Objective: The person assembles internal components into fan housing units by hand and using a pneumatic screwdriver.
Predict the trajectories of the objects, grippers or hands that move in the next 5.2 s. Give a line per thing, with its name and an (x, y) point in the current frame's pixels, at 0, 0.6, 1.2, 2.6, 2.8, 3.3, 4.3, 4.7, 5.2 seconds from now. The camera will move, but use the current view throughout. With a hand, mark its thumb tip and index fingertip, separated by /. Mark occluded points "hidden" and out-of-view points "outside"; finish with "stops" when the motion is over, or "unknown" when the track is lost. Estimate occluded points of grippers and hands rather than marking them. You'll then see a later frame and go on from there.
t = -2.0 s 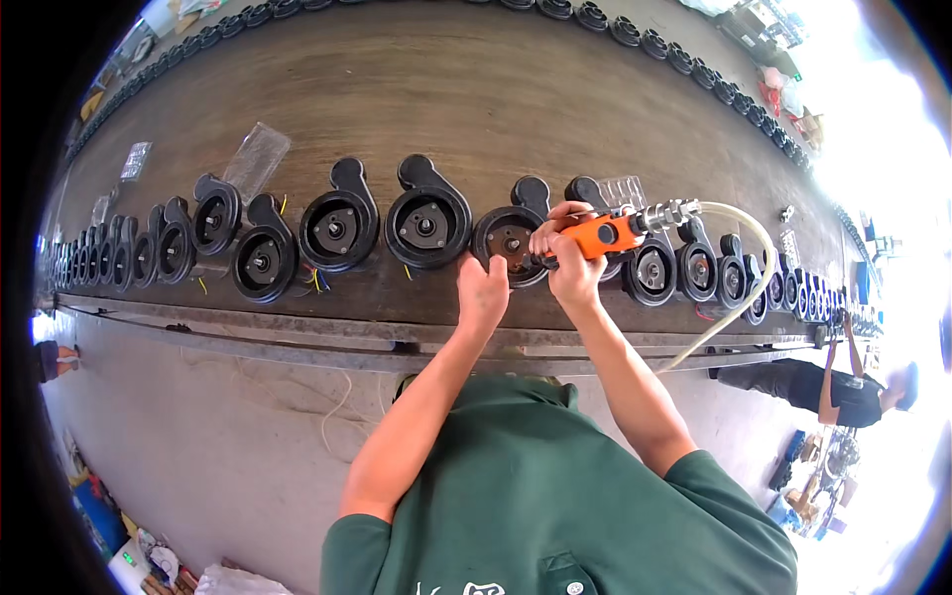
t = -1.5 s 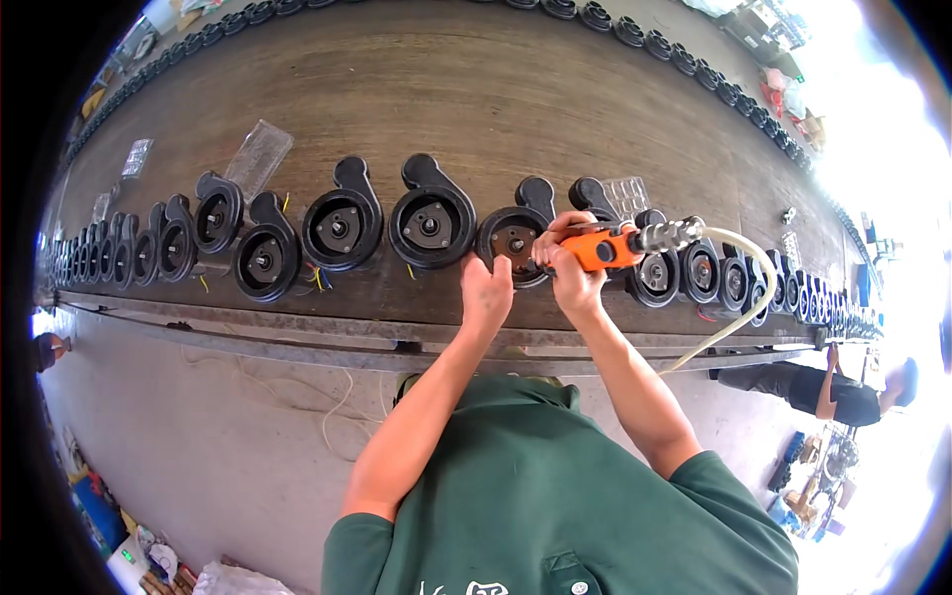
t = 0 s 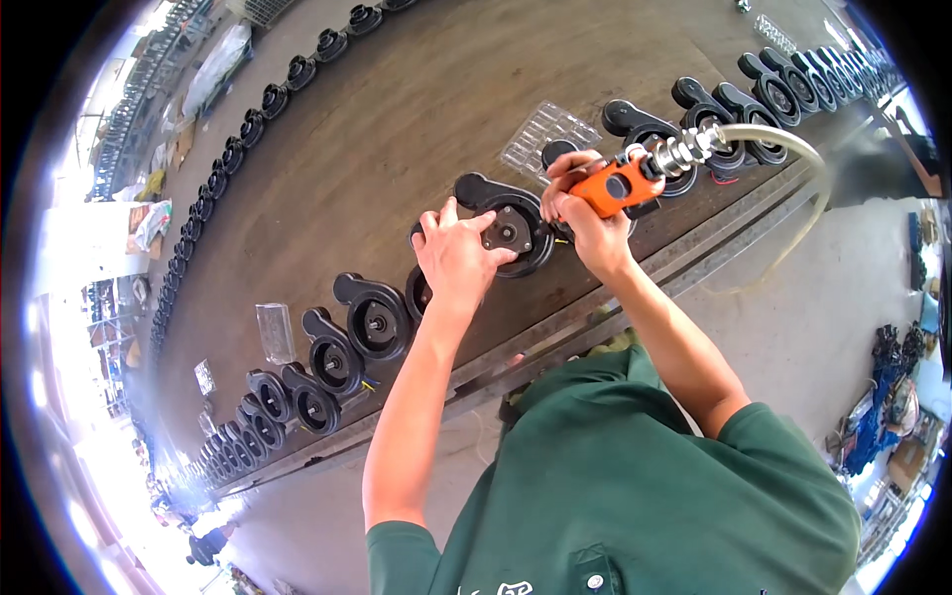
orange pneumatic screwdriver: (614, 187) (574, 154) (549, 145) (581, 176) (572, 179) (556, 206) (563, 222) (523, 180) (510, 176)
left hand: (508, 259)/(488, 214) (512, 259)/(495, 235) (513, 256)/(495, 234) (514, 248)/(495, 226) (513, 248)/(496, 228) (517, 248)/(498, 227) (531, 271)/(470, 218) stops
right hand: (558, 199)/(554, 172) (526, 174)/(518, 153) (503, 170)/(498, 152) (534, 200)/(526, 182) (529, 205)/(522, 185) (515, 227)/(514, 215) (502, 233)/(498, 221) (474, 208)/(470, 192) (473, 208)/(468, 192)

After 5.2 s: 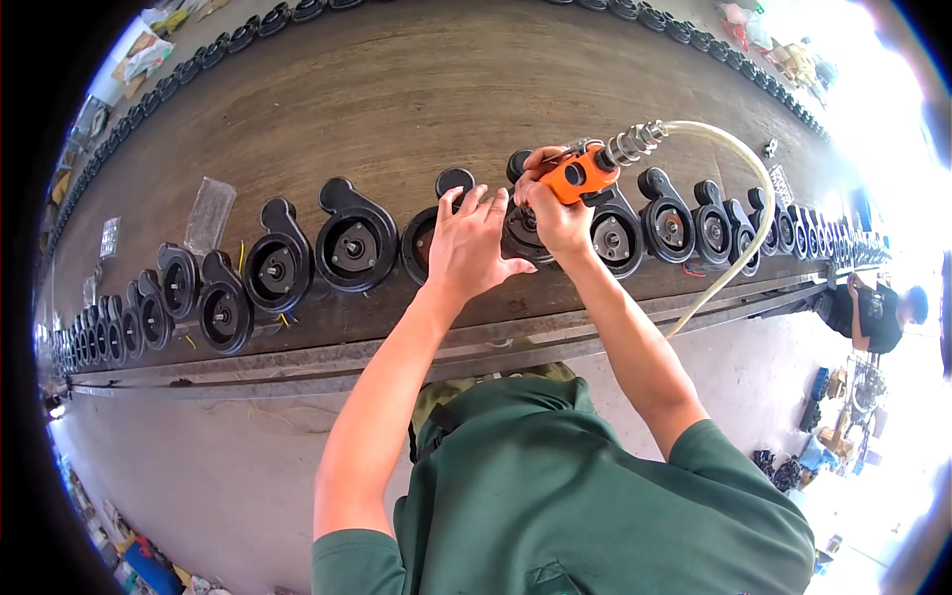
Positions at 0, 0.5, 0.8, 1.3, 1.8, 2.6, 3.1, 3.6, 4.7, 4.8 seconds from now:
orange pneumatic screwdriver: (577, 176) (562, 173) (556, 164) (625, 158) (618, 161) (578, 154) (696, 207) (733, 247) (688, 223) (691, 213)
left hand: (531, 268)/(502, 193) (530, 268)/(505, 192) (529, 268)/(503, 193) (529, 269)/(511, 221) (528, 267)/(512, 224) (522, 268)/(506, 221) (524, 266)/(506, 222) (602, 266)/(602, 221) (587, 263)/(578, 229) (587, 262)/(579, 230)
right hand: (526, 183)/(531, 168) (513, 188)/(518, 174) (517, 178)/(522, 155) (579, 160)/(580, 141) (573, 164)/(573, 145) (542, 168)/(541, 160) (645, 189)/(650, 164) (698, 232)/(704, 216) (649, 214)/(656, 200) (653, 204)/(658, 188)

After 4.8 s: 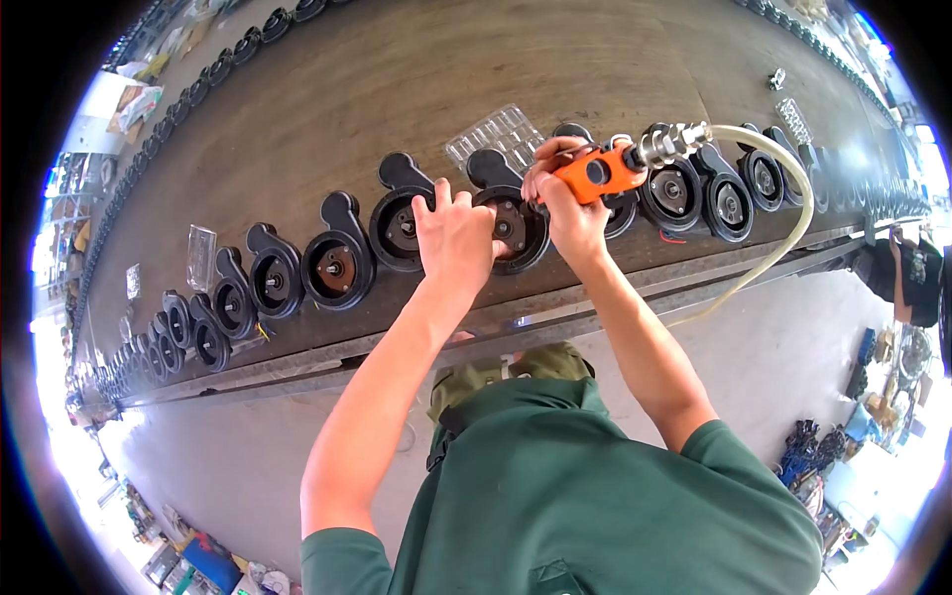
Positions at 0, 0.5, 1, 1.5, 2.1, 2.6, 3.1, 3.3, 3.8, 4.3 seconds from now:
orange pneumatic screwdriver: (598, 176) (585, 150) (545, 141) (552, 143) (587, 182) (570, 194) (605, 185) (600, 187) (600, 186) hidden
left hand: (500, 250)/(487, 215) (503, 244)/(487, 219) (506, 244)/(491, 214) (502, 238)/(484, 221) (503, 242)/(488, 211) (505, 237)/(486, 215) (505, 241)/(495, 204) (500, 242)/(495, 206) (517, 269)/(501, 242) (516, 272)/(500, 241)
right hand: (539, 176)/(540, 154) (526, 158)/(529, 137) (496, 162)/(500, 149) (507, 164)/(506, 151) (536, 198)/(531, 177) (518, 211)/(522, 192) (548, 196)/(545, 172) stops

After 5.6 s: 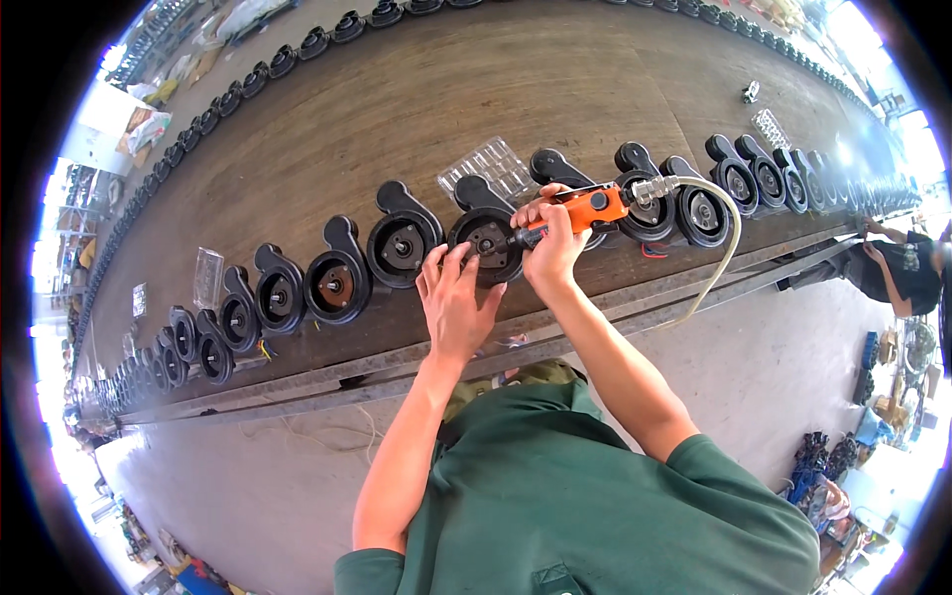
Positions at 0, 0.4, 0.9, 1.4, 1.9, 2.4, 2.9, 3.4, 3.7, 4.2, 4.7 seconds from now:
orange pneumatic screwdriver: (592, 207) (593, 206) (595, 220) (539, 207) (542, 188) (525, 192) (520, 187) (505, 194) (494, 191) (487, 201) (478, 197)
left hand: (498, 290)/(475, 261) (500, 292)/(480, 262) (521, 295)/(496, 262) (483, 254)/(476, 251) (486, 256)/(479, 252) (488, 256)/(479, 250) (491, 256)/(481, 249) (488, 256)/(474, 247) (491, 255)/(477, 248) (487, 256)/(474, 248) (487, 255)/(469, 248)
right hand: (544, 204)/(545, 191) (545, 206)/(547, 192) (541, 223)/(543, 203) (499, 227)/(498, 208) (491, 204)/(487, 184) (479, 207)/(474, 188) (476, 204)/(470, 186) (464, 214)/(458, 196) (453, 216)/(451, 203) (450, 225)/(451, 216) (445, 224)/(445, 210)

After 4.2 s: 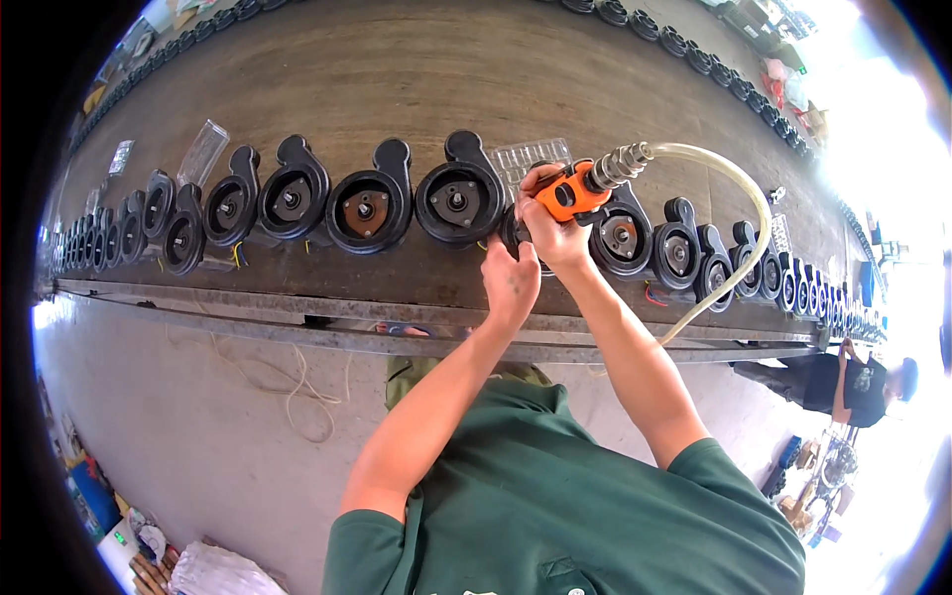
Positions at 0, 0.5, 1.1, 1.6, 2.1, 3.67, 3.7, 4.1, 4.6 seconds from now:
orange pneumatic screwdriver: (570, 193) (565, 186) (640, 212) (631, 232) (623, 238) (621, 225) (621, 224) (626, 189) (745, 278)
left hand: (525, 243)/(508, 231) (525, 242)/(503, 229) (521, 243)/(506, 229) (521, 242)/(505, 227) (521, 243)/(508, 229) (548, 261)/(531, 238) (548, 262)/(532, 239) (548, 259)/(536, 239) (597, 259)/(592, 227)
right hand: (523, 199)/(527, 191) (520, 196)/(526, 183) (591, 208)/(591, 184) (586, 228)/(587, 207) (574, 234)/(577, 215) (577, 204)/(584, 186) (576, 205)/(583, 187) (580, 187)/(588, 169) (712, 261)/(719, 242)

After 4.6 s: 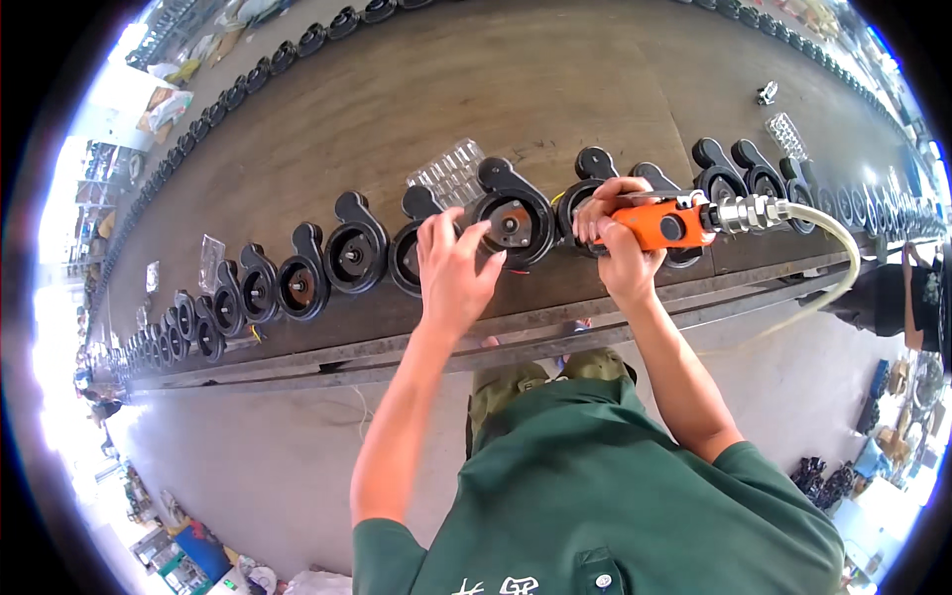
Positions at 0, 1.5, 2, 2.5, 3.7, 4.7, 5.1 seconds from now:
orange pneumatic screwdriver: (660, 225) (590, 178) (577, 156) (560, 153) (593, 184) (565, 169) (545, 170)
left hand: (497, 258)/(481, 228) (512, 248)/(498, 227) (517, 248)/(497, 230) (515, 245)/(501, 226) (517, 244)/(501, 225) (536, 305)/(514, 291) (537, 298)/(517, 287)
right hand: (599, 220)/(600, 193) (539, 179)/(543, 160) (533, 164)/(532, 146) (515, 164)/(517, 154) (546, 198)/(541, 178) (515, 187)/(509, 165) (501, 190)/(494, 170)

